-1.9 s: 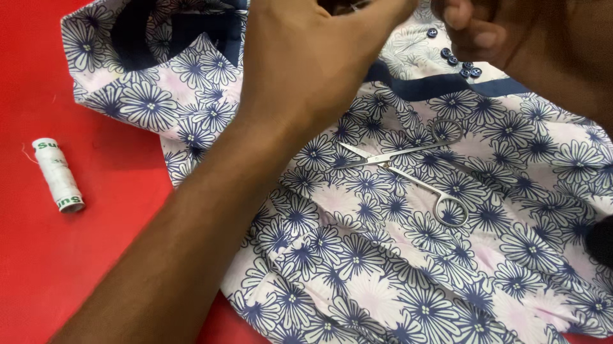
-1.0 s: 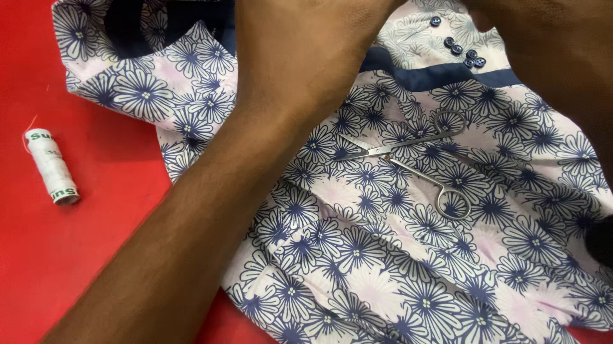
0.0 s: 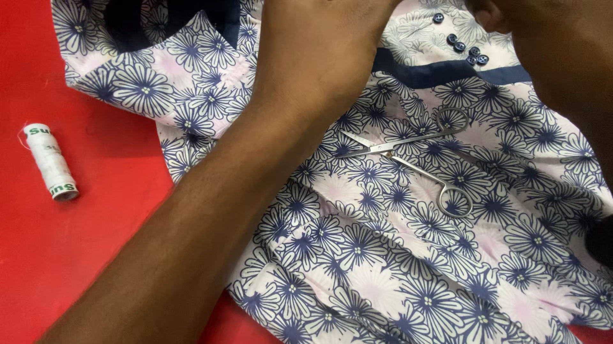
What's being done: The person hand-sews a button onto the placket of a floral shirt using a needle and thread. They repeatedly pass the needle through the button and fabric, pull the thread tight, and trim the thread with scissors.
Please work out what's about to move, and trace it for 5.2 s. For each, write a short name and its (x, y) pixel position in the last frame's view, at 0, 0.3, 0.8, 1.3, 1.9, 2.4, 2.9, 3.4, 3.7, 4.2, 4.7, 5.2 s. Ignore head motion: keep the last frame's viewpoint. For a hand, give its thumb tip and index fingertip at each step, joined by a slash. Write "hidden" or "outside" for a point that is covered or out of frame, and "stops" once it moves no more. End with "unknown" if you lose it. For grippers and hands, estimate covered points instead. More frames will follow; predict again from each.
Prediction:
left hand: outside/(390, 15) outside outside outside/(397, 22) outside/(386, 7) outside/(330, 8) outside/(377, 15) outside outside outside outside/(401, 13) outside
right hand: (464, 21)/(464, 18) (470, 12)/(466, 13) (473, 3)/(461, 16) (483, 11)/(462, 8) (478, 10)/(458, 5) unknown

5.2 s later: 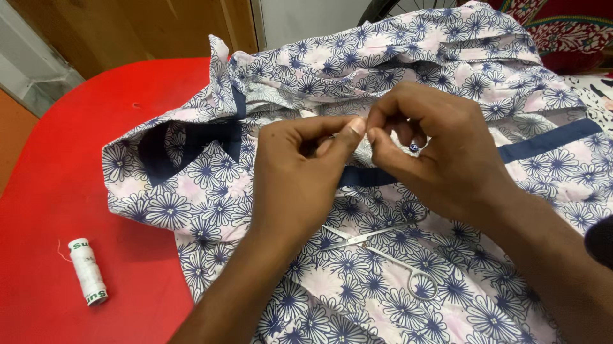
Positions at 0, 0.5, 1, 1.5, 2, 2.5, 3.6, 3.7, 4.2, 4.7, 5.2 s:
sewing needle with white thread: (366, 129) (359, 121) (358, 119) (354, 131) (360, 131) (374, 124) (381, 117) (381, 118) (386, 130) (378, 135) (377, 131)
left hand: (358, 128)/(362, 128) (356, 121)/(364, 126) (353, 121)/(360, 126) (354, 136)/(354, 145) (355, 135)/(358, 140) (359, 134)/(369, 121) (348, 124)/(367, 116) (348, 124)/(367, 116) (353, 136)/(368, 130) (354, 140)/(360, 134) (348, 141)/(357, 133)
right hand: (373, 139)/(378, 133) (369, 133)/(357, 118) (369, 126)/(368, 119) (364, 134)/(363, 123) (368, 134)/(368, 128) (382, 116)/(382, 117) (395, 103)/(398, 111) (400, 110)/(401, 115) (404, 128)/(405, 129) (395, 136)/(397, 138) (397, 131)/(399, 132)

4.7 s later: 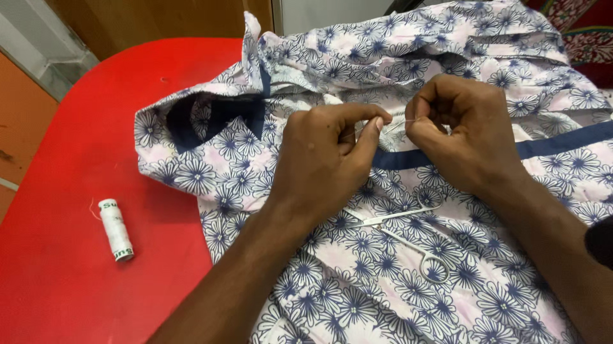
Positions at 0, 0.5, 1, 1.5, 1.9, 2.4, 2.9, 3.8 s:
sewing needle with white thread: (399, 121) (400, 117) (408, 113) (409, 103) (408, 111) (405, 99) (383, 112) (398, 122)
left hand: (377, 124)/(384, 119) (372, 125)/(380, 118) (380, 120)/(387, 111) (375, 120)/(377, 116) (370, 118)/(373, 114) (371, 122)/(373, 120) (362, 125)/(358, 123) (360, 133)/(355, 131)
right hand: (415, 123)/(418, 126) (418, 119)/(420, 120) (421, 118)/(425, 118) (449, 87)/(446, 93) (457, 84)/(455, 96) (454, 90)/(452, 102) (450, 102)/(449, 107) (447, 101)/(445, 110)

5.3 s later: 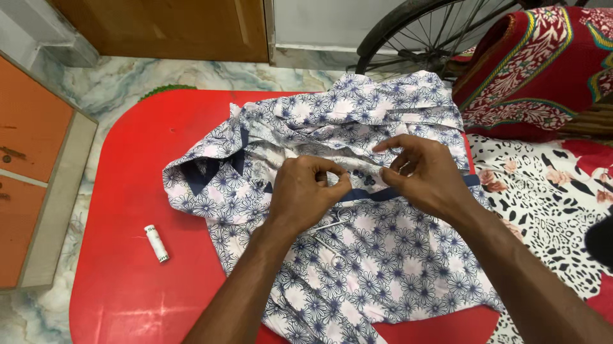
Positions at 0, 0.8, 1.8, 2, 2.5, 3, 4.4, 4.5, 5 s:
sewing needle with white thread: (359, 172) (364, 183) (369, 182) (366, 185) (370, 190) (386, 187) (358, 191) (354, 197) (362, 188)
left hand: (344, 179)/(340, 171) (367, 190)/(359, 186) (358, 185)/(353, 188) (360, 184)/(354, 183) (359, 193)/(353, 191) (345, 191)/(341, 195) (314, 208)/(307, 176) (310, 216)/(301, 175) (340, 197)/(331, 183)
right hand: (382, 175)/(373, 154) (375, 194)/(368, 187) (392, 180)/(386, 175) (386, 192)/(378, 166) (390, 191)/(384, 187) (431, 183)/(433, 172) (373, 190)/(370, 194) (365, 199)/(364, 202) (373, 192)/(371, 193)

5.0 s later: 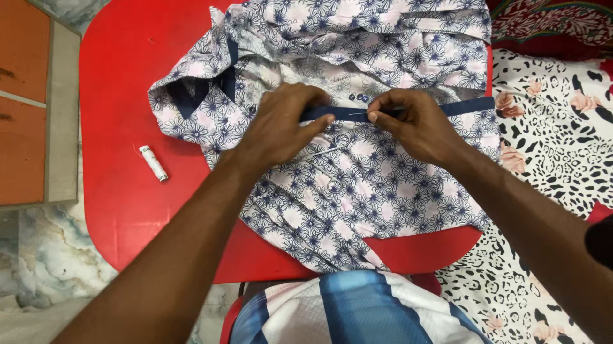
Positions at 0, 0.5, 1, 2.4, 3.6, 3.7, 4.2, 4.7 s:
floral shirt with navy placket: (345, 134) (349, 131) (340, 129) (334, 136) (339, 138) (340, 130) (345, 128) (333, 142)
sewing needle with white thread: (358, 115) (361, 94) (337, 104) (390, 88) hidden hidden hidden (342, 121)
left hand: (332, 126)/(323, 110) (333, 120)/(324, 112) (332, 119)/(324, 118) (335, 116)/(331, 118) (334, 116)/(325, 99) (334, 113)/(325, 94) (337, 121)/(340, 106) (334, 120)/(333, 104)
right hand: (371, 120)/(369, 121) (370, 92)/(370, 89) (346, 96)/(347, 93) (395, 87)/(394, 85) unknown

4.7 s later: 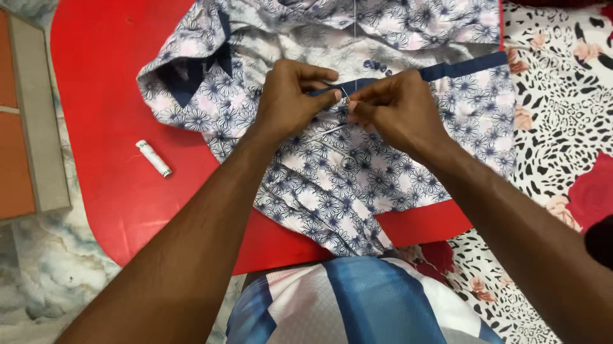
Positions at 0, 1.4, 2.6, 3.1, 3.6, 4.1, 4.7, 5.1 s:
left hand: (337, 94)/(335, 76) (334, 98)/(333, 88) (336, 97)/(335, 85) stops
right hand: (357, 106)/(352, 102) (366, 84)/(360, 82) (354, 93)/(346, 89) (352, 93)/(346, 89) (351, 94)/(344, 90) stops

